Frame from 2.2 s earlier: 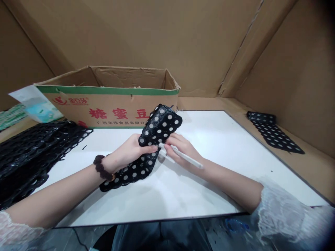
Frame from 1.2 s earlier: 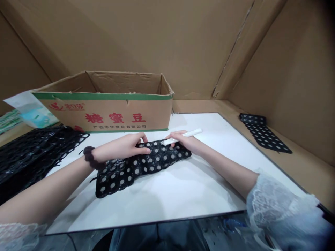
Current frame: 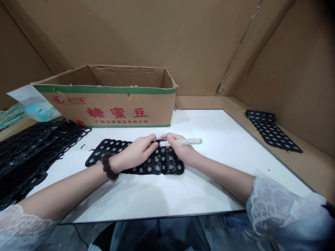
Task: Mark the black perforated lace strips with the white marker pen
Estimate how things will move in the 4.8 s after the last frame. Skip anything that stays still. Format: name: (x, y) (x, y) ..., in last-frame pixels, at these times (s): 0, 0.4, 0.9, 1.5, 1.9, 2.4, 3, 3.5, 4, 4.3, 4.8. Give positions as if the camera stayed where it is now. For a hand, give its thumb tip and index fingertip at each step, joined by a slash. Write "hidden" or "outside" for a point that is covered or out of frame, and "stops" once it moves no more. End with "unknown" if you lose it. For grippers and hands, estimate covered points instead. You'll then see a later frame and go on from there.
black perforated lace strip: (139, 160) (141, 159) (140, 161) (138, 161) (139, 161) (138, 163) (137, 166) (136, 165) (134, 166) (136, 164) (136, 170)
white marker pen: (181, 142) (185, 135) (183, 142) (179, 142) (180, 143) (180, 142) (182, 143) (181, 145) (187, 138) (188, 137) (185, 145)
left hand: (159, 143)/(155, 149) (157, 140)/(153, 146) (160, 148)/(156, 151) (158, 145)/(156, 145) (157, 151)/(156, 143) (154, 148)/(155, 138) (156, 156)/(160, 144) (157, 155)/(158, 143) (154, 157)/(158, 145) (156, 144)/(159, 144) (160, 147)/(154, 154)
right hand: (167, 136)/(159, 141) (172, 133)/(166, 142) (168, 138)/(172, 151) (165, 142)/(170, 152) (167, 141)/(172, 151) (164, 141)/(168, 151) (167, 144)/(172, 154) (166, 145)/(170, 155) (171, 135)/(170, 147) (173, 131)/(171, 142) (169, 140)/(164, 146)

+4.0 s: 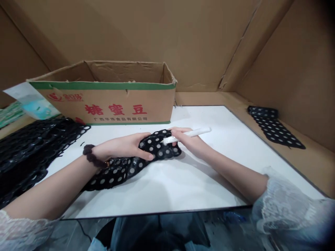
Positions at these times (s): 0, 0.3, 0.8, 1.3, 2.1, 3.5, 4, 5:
white marker pen: (187, 135) (188, 134) (185, 142) (189, 139) (187, 142) (186, 143) (187, 144) (200, 131)
left hand: (154, 154)/(158, 142) (155, 141)/(159, 141) (160, 144)/(154, 151) (157, 138)/(151, 144) (156, 142)/(152, 144) (157, 150)/(156, 149) (157, 150)/(157, 148) (155, 134)/(157, 138)
right hand: (170, 132)/(170, 143) (173, 128)/(171, 139) (168, 137)/(164, 143) (173, 134)/(175, 145) (169, 139)/(175, 148) (169, 141)/(172, 149) (169, 141)/(176, 150) (179, 127)/(172, 135)

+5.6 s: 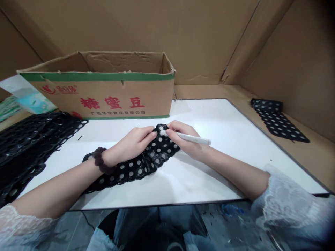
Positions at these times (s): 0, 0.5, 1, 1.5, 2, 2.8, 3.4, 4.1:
black perforated lace strip: (136, 163) (137, 162) (136, 161) (136, 162) (132, 161) (134, 166) (130, 164) (131, 170)
white marker pen: (186, 137) (189, 133) (189, 134) (183, 137) (185, 137) (178, 142) (184, 135) (176, 150)
left hand: (159, 133)/(152, 142) (157, 133)/(151, 138) (159, 139)/(157, 141) (155, 136)/(153, 136) (157, 140)/(157, 140) (156, 139)/(155, 141) (155, 143)/(154, 143) (156, 147)/(153, 150)
right hand: (167, 130)/(172, 138) (171, 129)/(179, 138) (171, 131)/(177, 140) (166, 132)/(174, 139) (167, 133)/(174, 140) (162, 136)/(167, 142) (165, 132)/(168, 141) (160, 141)/(162, 147)

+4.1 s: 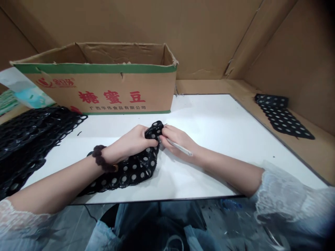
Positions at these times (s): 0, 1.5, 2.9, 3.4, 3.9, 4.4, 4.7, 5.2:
white marker pen: (177, 146) (187, 133) (189, 130) (190, 131) (180, 137) (190, 131) (191, 130) (182, 131)
left hand: (157, 143)/(154, 145) (155, 128)/(154, 135) (154, 126)/(151, 132) (159, 131)/(156, 136) (160, 133)/(154, 138) (159, 133)/(155, 135) (158, 133)/(155, 136) (158, 132)/(152, 136)
right hand: (161, 137)/(163, 143) (168, 126)/(173, 134) (169, 122)/(174, 133) (170, 125)/(169, 133) (165, 126)/(163, 131) (169, 124)/(168, 132) (171, 124)/(165, 131) (165, 123)/(169, 133)

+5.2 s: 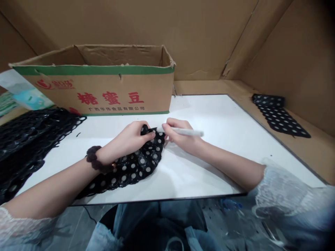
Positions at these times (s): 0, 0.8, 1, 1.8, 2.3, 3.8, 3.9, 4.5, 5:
black perforated lace strip: (132, 165) (130, 163) (131, 165) (122, 161) (133, 157) (138, 155) (140, 156) (139, 160) (136, 155)
white marker pen: (181, 131) (190, 129) (189, 134) (205, 116) (190, 134) hidden hidden hidden (187, 117)
left hand: (156, 132)/(151, 136) (159, 133)/(155, 138) (160, 133)/(157, 138) (156, 126)/(145, 128) (169, 109)/(167, 114) (144, 100)/(146, 104) (151, 106)/(151, 110) (177, 130)/(173, 133) (111, 31)/(111, 30)
right hand: (164, 123)/(168, 133) (170, 124)/(167, 134) (168, 127)/(166, 135) (188, 109)/(187, 107) (176, 118)/(172, 124) (176, 124)/(185, 132) (177, 121)/(186, 131) (174, 123)/(181, 134) (177, 120)/(179, 132)

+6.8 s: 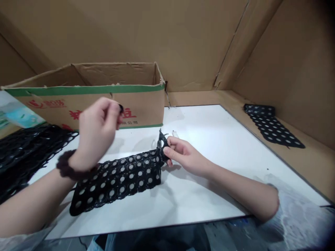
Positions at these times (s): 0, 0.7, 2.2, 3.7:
black perforated lace strip: (120, 178) (118, 172) (135, 181) (116, 169)
left hand: (125, 111)/(128, 118) (165, 157)/(164, 159) (159, 157)/(155, 150) (159, 161)/(154, 163)
right hand: (163, 147)/(171, 151) (163, 149)/(168, 159) (168, 145)/(167, 140) (166, 158)/(163, 161)

